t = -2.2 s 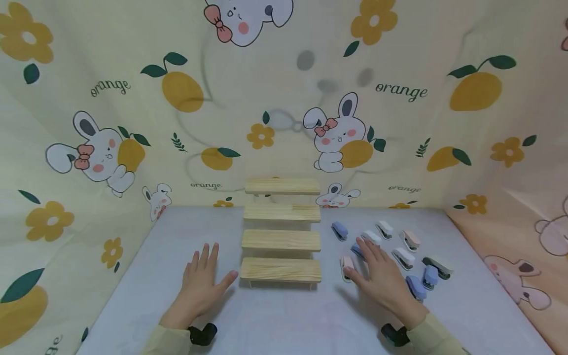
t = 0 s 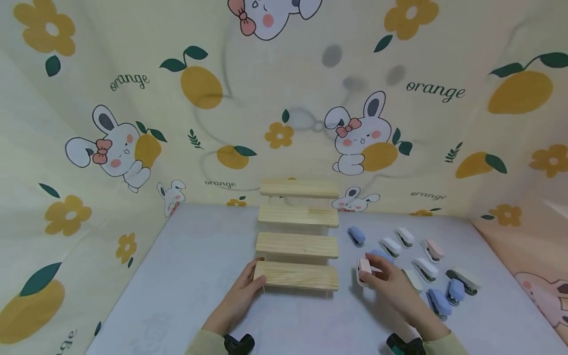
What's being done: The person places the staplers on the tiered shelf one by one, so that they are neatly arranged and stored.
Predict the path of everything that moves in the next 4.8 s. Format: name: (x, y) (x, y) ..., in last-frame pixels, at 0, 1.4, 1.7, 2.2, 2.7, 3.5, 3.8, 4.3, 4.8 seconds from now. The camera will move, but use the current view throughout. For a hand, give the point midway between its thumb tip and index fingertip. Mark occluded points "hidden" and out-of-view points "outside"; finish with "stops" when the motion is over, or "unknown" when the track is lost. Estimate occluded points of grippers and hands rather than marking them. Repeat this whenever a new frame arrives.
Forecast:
pink mini stapler: (364, 271) (285, 182) (272, 178) (270, 182) stops
right hand: (366, 260) (288, 181) (272, 176) (271, 181) (287, 188) (399, 260) (418, 272) (411, 272) (409, 275)

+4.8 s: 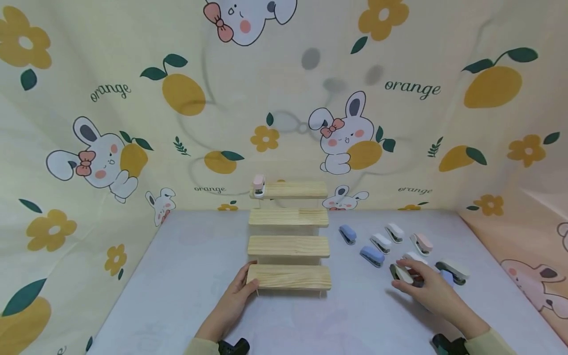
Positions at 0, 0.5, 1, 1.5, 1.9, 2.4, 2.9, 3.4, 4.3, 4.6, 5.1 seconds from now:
pale green mini stapler: (401, 274) (401, 275) (400, 276) (399, 276) (394, 259) (353, 219) (306, 188) (292, 184) stops
right hand: (399, 270) (400, 272) (399, 273) (397, 272) (392, 254) (354, 218) (307, 187) (290, 183) (295, 186) (320, 204) (360, 234)

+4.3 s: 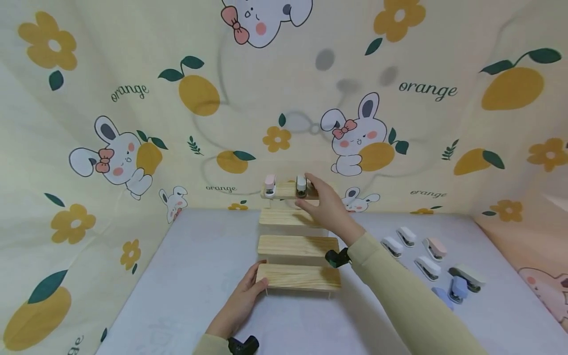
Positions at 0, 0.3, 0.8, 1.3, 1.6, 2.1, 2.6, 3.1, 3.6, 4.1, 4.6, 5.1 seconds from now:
blue mini stapler: (382, 258) (382, 258) (382, 258) (382, 258) (382, 258) (383, 257) (382, 259) (382, 259) (377, 260) (377, 260) (377, 260) (372, 235)
right hand: (306, 187) (331, 205) (371, 236) (378, 245) (379, 247) (380, 250) (379, 255) (380, 255) (381, 254) (380, 255) (379, 254) (372, 231)

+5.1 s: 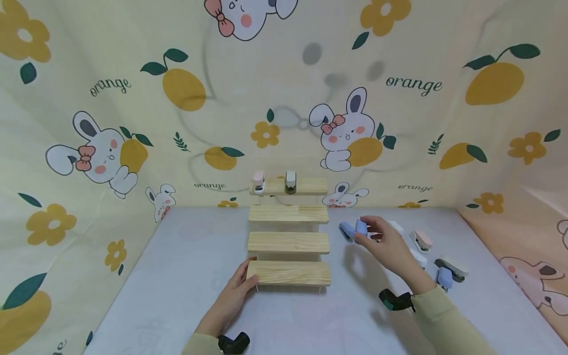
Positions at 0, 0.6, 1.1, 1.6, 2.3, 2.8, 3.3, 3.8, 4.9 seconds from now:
blue mini stapler: (361, 230) (338, 185) (320, 179) stops
right hand: (361, 226) (340, 184) (322, 176) (323, 178) (335, 198) (345, 217) (347, 226) stops

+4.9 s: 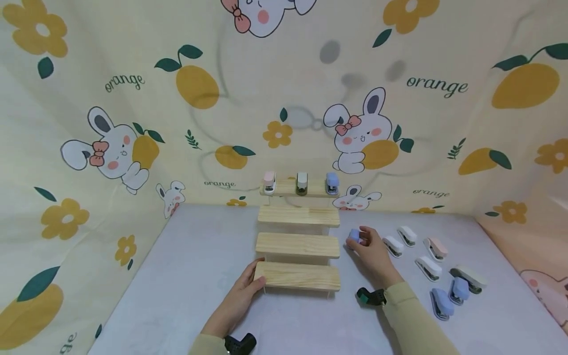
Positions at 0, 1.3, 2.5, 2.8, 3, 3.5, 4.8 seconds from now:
blue mini stapler: (355, 237) (351, 224) (286, 212) (276, 209) (272, 209) stops
right hand: (360, 233) (355, 222) (288, 211) (278, 208) (274, 207) (276, 211) (336, 237)

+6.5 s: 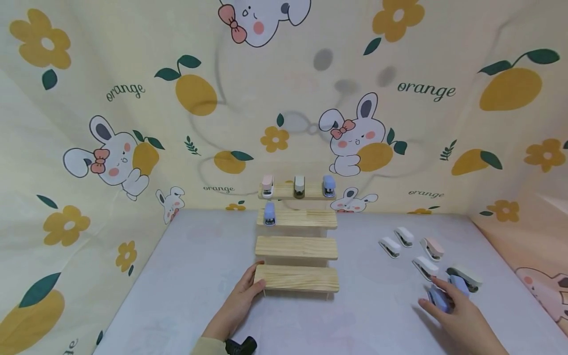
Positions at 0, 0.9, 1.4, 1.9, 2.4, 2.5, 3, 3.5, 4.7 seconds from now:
blue mini stapler: (438, 300) (434, 302) (432, 302) (401, 276) (364, 250) (359, 245) (327, 227) (307, 216) (301, 213)
right hand: (430, 286) (428, 295) (427, 297) (398, 271) (363, 246) (358, 241) (329, 225) (308, 216) (303, 214)

